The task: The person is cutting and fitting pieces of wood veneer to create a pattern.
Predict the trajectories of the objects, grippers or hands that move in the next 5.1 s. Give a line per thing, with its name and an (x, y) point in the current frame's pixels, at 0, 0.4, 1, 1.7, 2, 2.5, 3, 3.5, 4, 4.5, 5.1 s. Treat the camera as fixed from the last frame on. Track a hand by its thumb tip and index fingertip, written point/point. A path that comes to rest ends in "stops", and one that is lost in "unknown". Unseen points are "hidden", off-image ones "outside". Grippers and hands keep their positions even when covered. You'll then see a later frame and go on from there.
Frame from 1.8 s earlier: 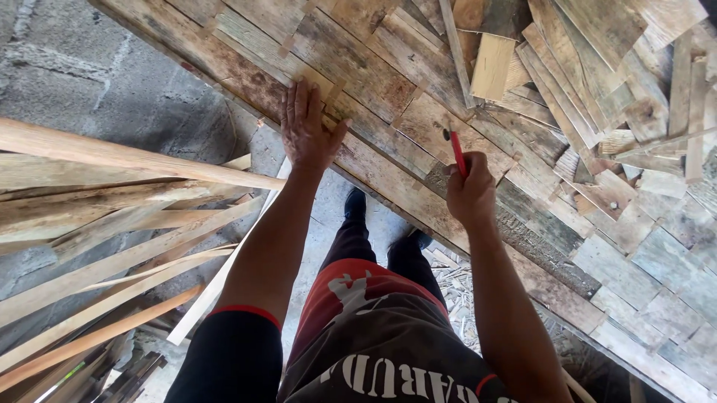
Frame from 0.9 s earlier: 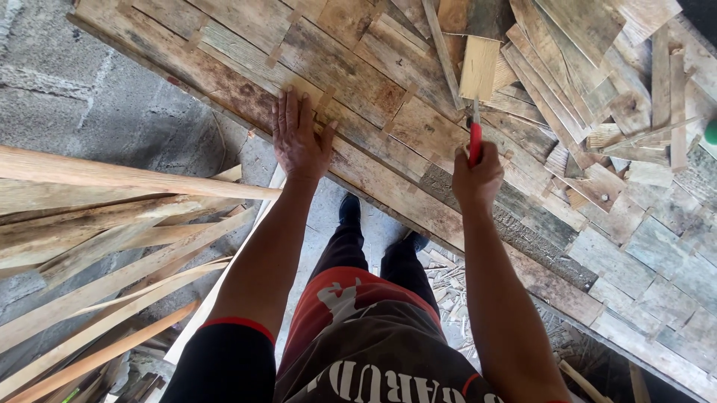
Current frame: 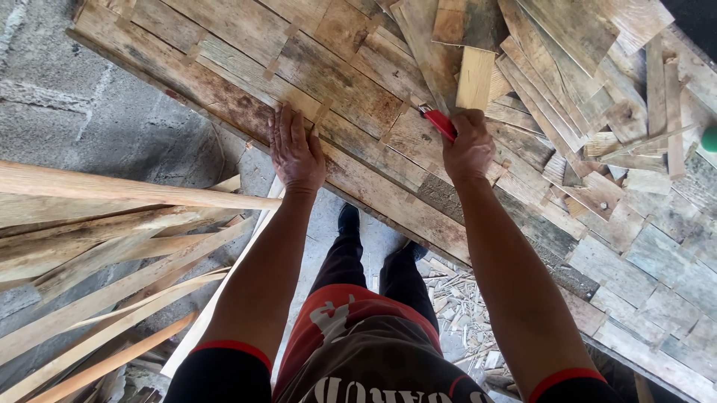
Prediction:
red utility knife: (439, 122) (441, 109) (507, 123) (637, 132) (639, 147) (453, 172) (486, 203) (500, 197) (497, 210) (587, 301) (644, 330)
thin narrow veneer strip: (648, 140) (648, 140) (648, 140) (623, 118) (633, 111) (407, 150) (447, 177) (456, 182) (456, 194) (575, 244) (650, 289)
left hand: (315, 128)/(299, 109) (317, 128)/(299, 106) (321, 131)/(304, 110) (365, 188)/(359, 168) (375, 197)/(370, 174) (378, 183)/(373, 172) (421, 179)/(429, 162) (432, 177)/(438, 155) (437, 180)/(439, 158) (522, 248)/(540, 227) (570, 290)/(587, 272)
right hand: (442, 129)/(450, 123) (451, 124)/(458, 114) (502, 131)/(508, 136) (607, 144)/(626, 149) (604, 157)/(619, 166) (437, 190)/(448, 188) (463, 215)/(475, 216) (478, 211)/(490, 211) (475, 225)/(486, 222) (557, 295)/(563, 299) (617, 317)/(622, 324)

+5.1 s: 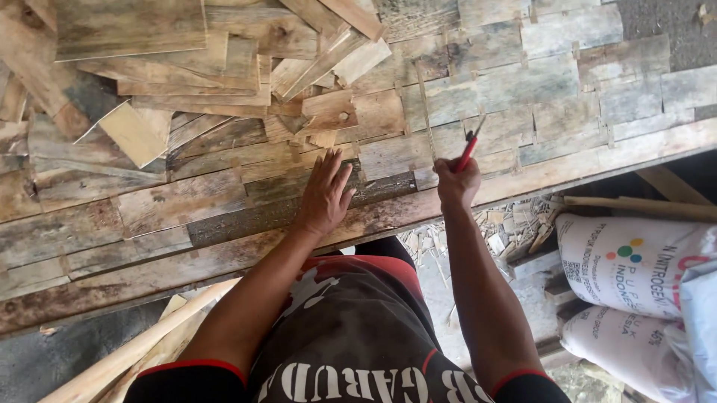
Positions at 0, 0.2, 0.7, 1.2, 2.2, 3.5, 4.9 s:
red utility knife: (468, 149) (470, 133) (452, 124) (442, 79) (418, 61) (423, 69) (425, 83)
thin narrow veneer strip: (427, 115) (430, 98) (425, 89) stops
left hand: (354, 190)/(349, 164) (377, 157)/(376, 131) (405, 100)/(423, 81) (425, 109)/(417, 81) (417, 107)/(419, 75) (422, 111)/(417, 77) (431, 103)/(413, 75)
right hand: (438, 160)/(448, 162) (442, 146)/(453, 150) (437, 139)/(449, 142) (443, 95)/(452, 67) (425, 90)/(428, 49) (436, 84)/(430, 59) (437, 98)/(432, 76)

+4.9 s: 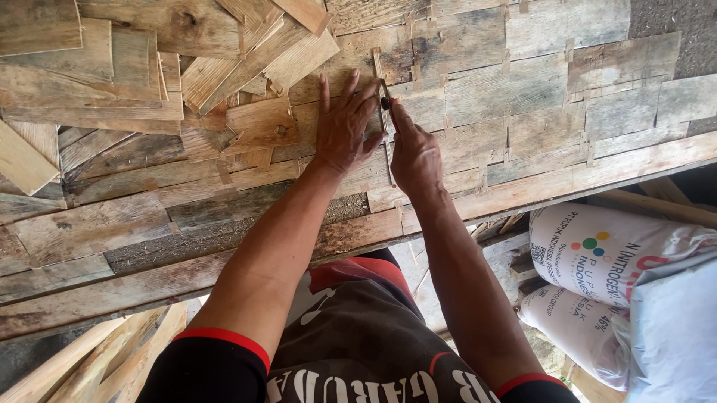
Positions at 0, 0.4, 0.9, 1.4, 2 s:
red utility knife: (387, 109) (387, 113) (389, 122) (393, 138) (422, 77)
right hand: (400, 128)/(395, 100) (400, 136)/(398, 105) (400, 146)/(399, 115) (406, 164)/(406, 132) (400, 109)/(398, 100)

